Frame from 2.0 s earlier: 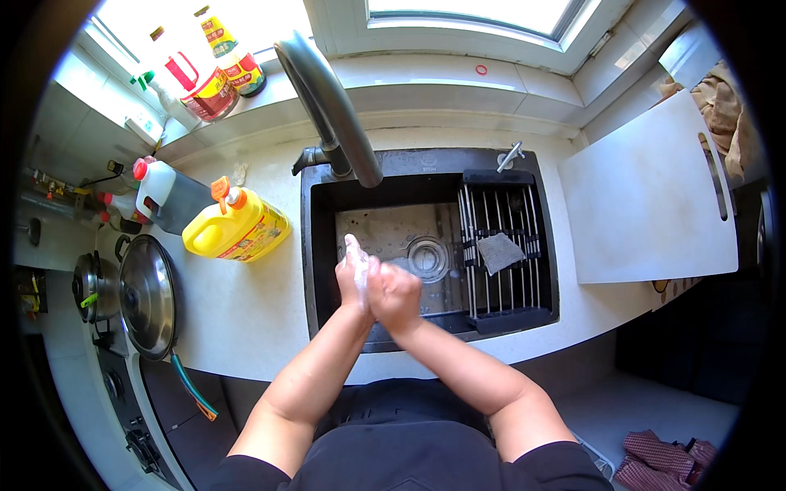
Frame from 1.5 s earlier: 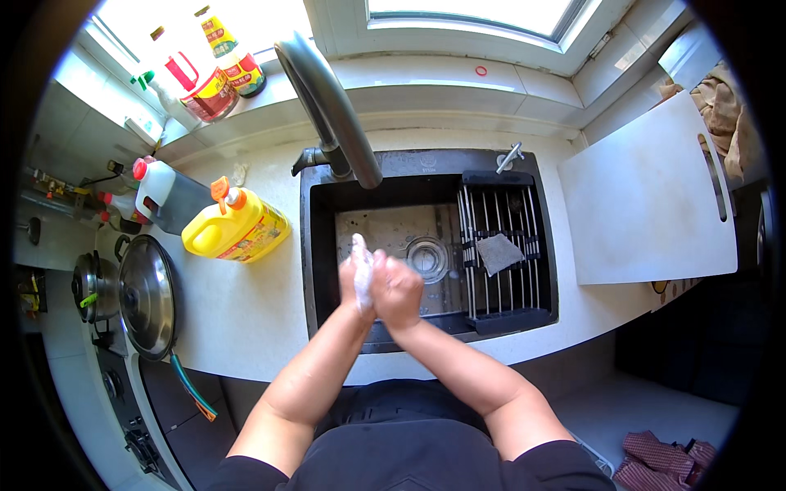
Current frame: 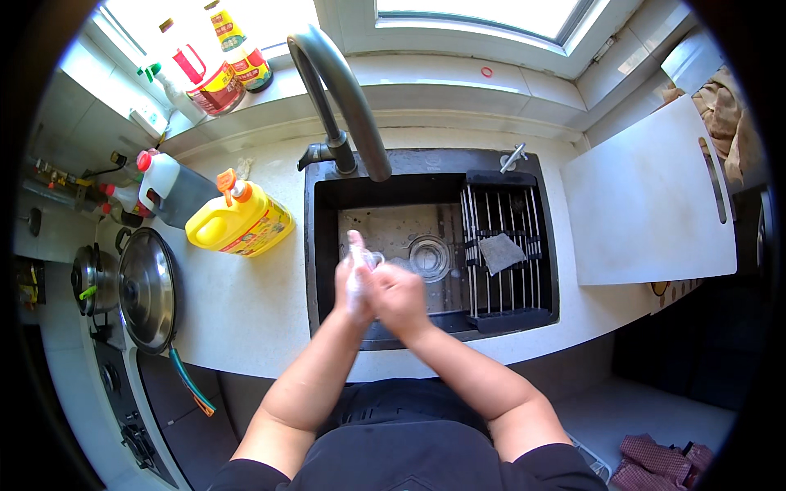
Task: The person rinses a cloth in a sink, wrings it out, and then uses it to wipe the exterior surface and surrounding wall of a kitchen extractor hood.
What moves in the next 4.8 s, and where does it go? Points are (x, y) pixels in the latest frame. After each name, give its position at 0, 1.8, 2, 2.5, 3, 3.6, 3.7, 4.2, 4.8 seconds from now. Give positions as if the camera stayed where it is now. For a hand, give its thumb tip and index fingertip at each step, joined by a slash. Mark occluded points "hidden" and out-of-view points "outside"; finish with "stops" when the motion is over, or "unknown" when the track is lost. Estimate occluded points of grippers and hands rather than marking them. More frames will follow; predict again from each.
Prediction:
pink striped dishcloth: (368, 265) (392, 276) (405, 266) (430, 254) (376, 250) (382, 260) (385, 259) (382, 264) (382, 266)
left hand: (353, 240)/(372, 259) (354, 227)/(372, 246) (362, 268)/(360, 261) (369, 245)/(406, 263) (334, 237)/(368, 221) (330, 252)/(341, 240) (329, 250)/(338, 238) (323, 247)/(335, 250) (337, 229)/(357, 257)
right hand: (379, 256)/(387, 279) (426, 223)/(422, 244) (460, 212)/(445, 232) (426, 264)/(418, 256) (406, 297)/(402, 287) (434, 257)/(435, 229) (442, 255)/(443, 223) (422, 263)/(420, 245) (386, 268)/(388, 255)

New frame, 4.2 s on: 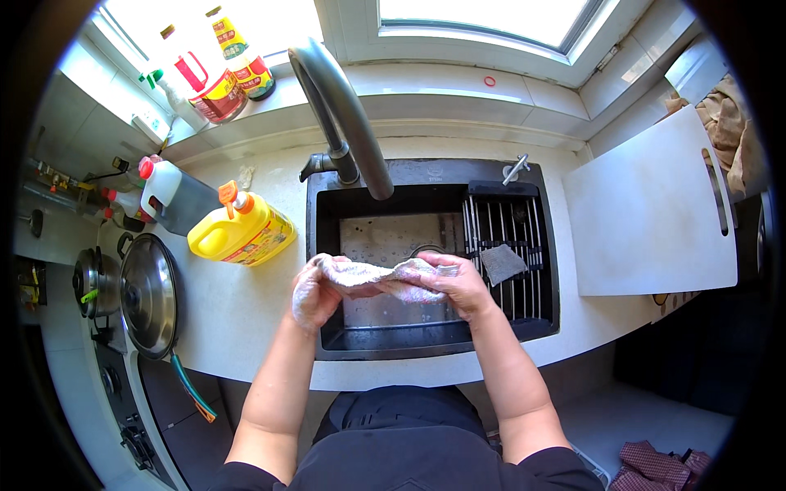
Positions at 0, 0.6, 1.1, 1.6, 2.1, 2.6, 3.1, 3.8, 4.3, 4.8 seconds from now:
pink striped dishcloth: (383, 277) (383, 279) (369, 292) (371, 297) (377, 296) (386, 290) (382, 293) (369, 293) (383, 299) (361, 295)
left hand: (325, 261)/(337, 263) (338, 243)/(358, 270) (337, 255)/(361, 280) (349, 246)/(367, 275) (359, 260)/(377, 286) (361, 254)/(380, 281) (355, 259)/(376, 286) (351, 258)/(369, 282) (341, 245)/(355, 270) (329, 252)/(349, 274)
right hand: (423, 277)/(421, 258) (387, 281)/(389, 268) (377, 269)/(387, 280) (367, 288)/(379, 295) (376, 286)/(379, 289) (384, 273)/(385, 281) (382, 271)/(385, 280) (372, 283)/(374, 286) (400, 252)/(393, 270) (360, 303)/(382, 304)

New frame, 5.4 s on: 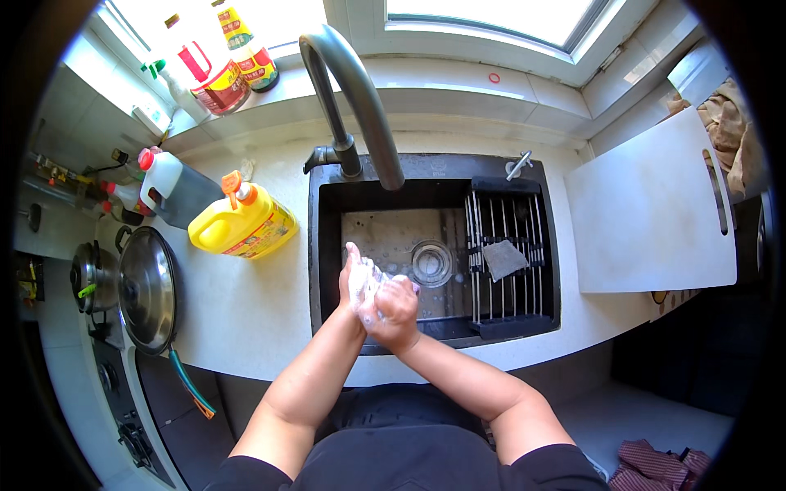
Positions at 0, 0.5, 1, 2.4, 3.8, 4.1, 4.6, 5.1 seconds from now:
pink striped dishcloth: (371, 290) (379, 280) (386, 257) (418, 244) (399, 266) (397, 261) (400, 264) (399, 257)
left hand: (352, 242)/(366, 271) (355, 239)/(373, 263) (353, 204)/(347, 211) (416, 215)/(421, 226) (383, 237)/(390, 241) (385, 239)/(393, 254) (389, 237)/(397, 252) (373, 236)/(370, 241)
right hand: (372, 288)/(384, 295) (386, 265)/(390, 274) (407, 220)/(406, 240) (417, 210)/(416, 226) (413, 234)/(394, 244) (404, 246)/(399, 252) (408, 244)/(404, 254) (436, 233)/(429, 236)

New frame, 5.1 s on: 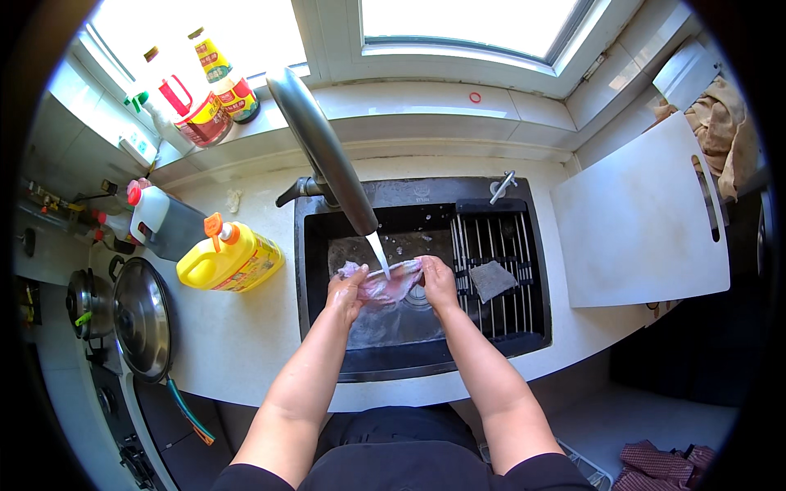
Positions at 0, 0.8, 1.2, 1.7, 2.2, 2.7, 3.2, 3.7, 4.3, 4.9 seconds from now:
pink striped dishcloth: (387, 284) (396, 284) (391, 284) (390, 283) (399, 292) (388, 288) (389, 291) (391, 300) (381, 265) (373, 268)
left hand: (361, 265)/(359, 268) (386, 289)/(394, 276) (367, 287)/(365, 280) (381, 305)/(382, 294) (371, 276)/(387, 274) (373, 265)/(387, 271) (378, 272)/(388, 279) (376, 272)/(382, 281) (371, 255)/(382, 263) (366, 260)/(376, 251)
right hand: (422, 259)/(416, 262) (404, 283)/(412, 269) (404, 273)/(414, 274) (395, 279)/(398, 269) (411, 278)/(405, 270) (389, 263)/(388, 272) (393, 269)/(393, 282) (396, 273)/(390, 278) (380, 273)/(375, 259) (391, 293)/(395, 281)

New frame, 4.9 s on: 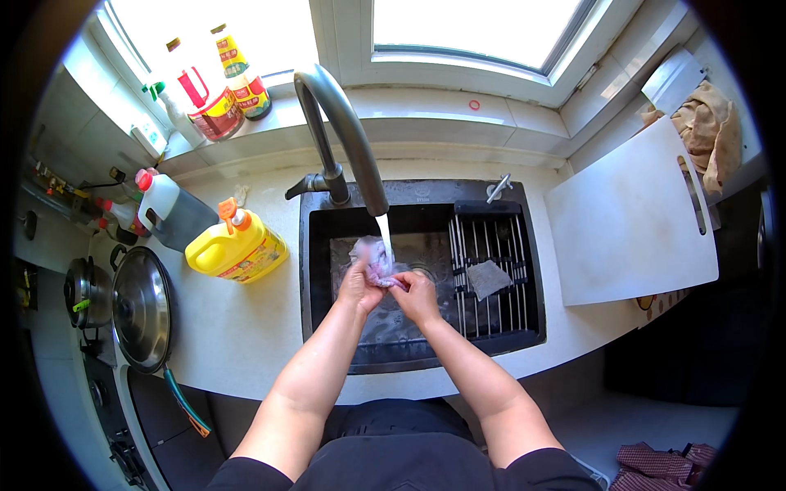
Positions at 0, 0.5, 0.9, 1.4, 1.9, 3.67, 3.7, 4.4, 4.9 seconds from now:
pink striped dishcloth: (375, 263) (390, 271) (385, 272) (391, 274) (385, 277) (381, 283) (382, 282) (389, 277) (384, 264)
left hand: (368, 254)/(377, 248) (375, 252)/(393, 261) (364, 250)/(379, 264) (375, 266)/(386, 262) (364, 252)/(382, 256) (382, 283)/(377, 281) (381, 284)/(378, 281) (365, 261)/(368, 259) (372, 252)/(385, 265)
right hand: (392, 287)/(396, 276) (402, 276)/(403, 264) (387, 281)/(385, 273) (407, 258)/(409, 248) (398, 252)/(394, 249) (384, 297)/(380, 268) (385, 297)/(380, 267) (418, 265)/(414, 265) (382, 273)/(388, 286)

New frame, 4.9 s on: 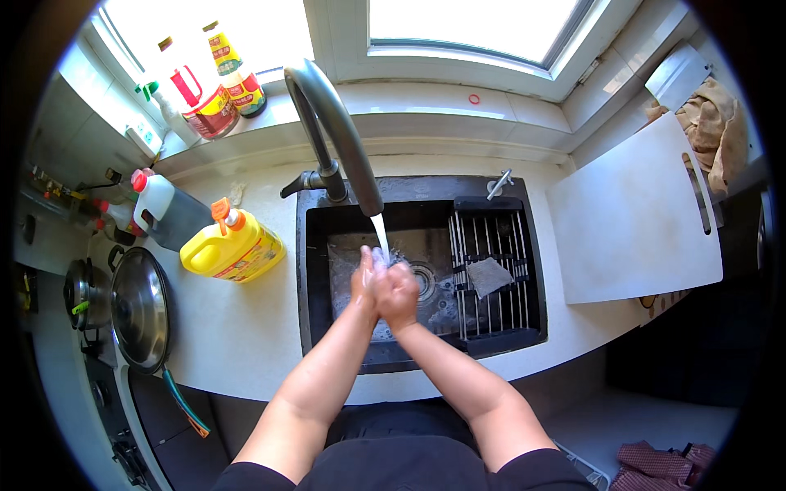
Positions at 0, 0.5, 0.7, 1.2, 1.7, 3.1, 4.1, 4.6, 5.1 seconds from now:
pink striped dishcloth: (382, 263) (392, 267) (385, 263) (394, 279) (393, 285) (388, 272) (389, 298) (386, 282) (364, 265)
left hand: (370, 251)/(383, 264) (364, 240)/(373, 238) (361, 241)/(378, 244) (377, 250)/(393, 260) (390, 263)/(389, 263) (354, 249)/(381, 250) (381, 263)/(389, 271) (362, 255)/(365, 263) (337, 255)/(339, 258)
right hand: (380, 272)/(386, 285) (409, 244)/(402, 249) (396, 254)/(393, 257) (404, 248)/(398, 265) (397, 257)/(394, 266) (406, 256)/(391, 256) (391, 271)/(392, 275) (416, 254)/(406, 273) (388, 256)/(389, 252)

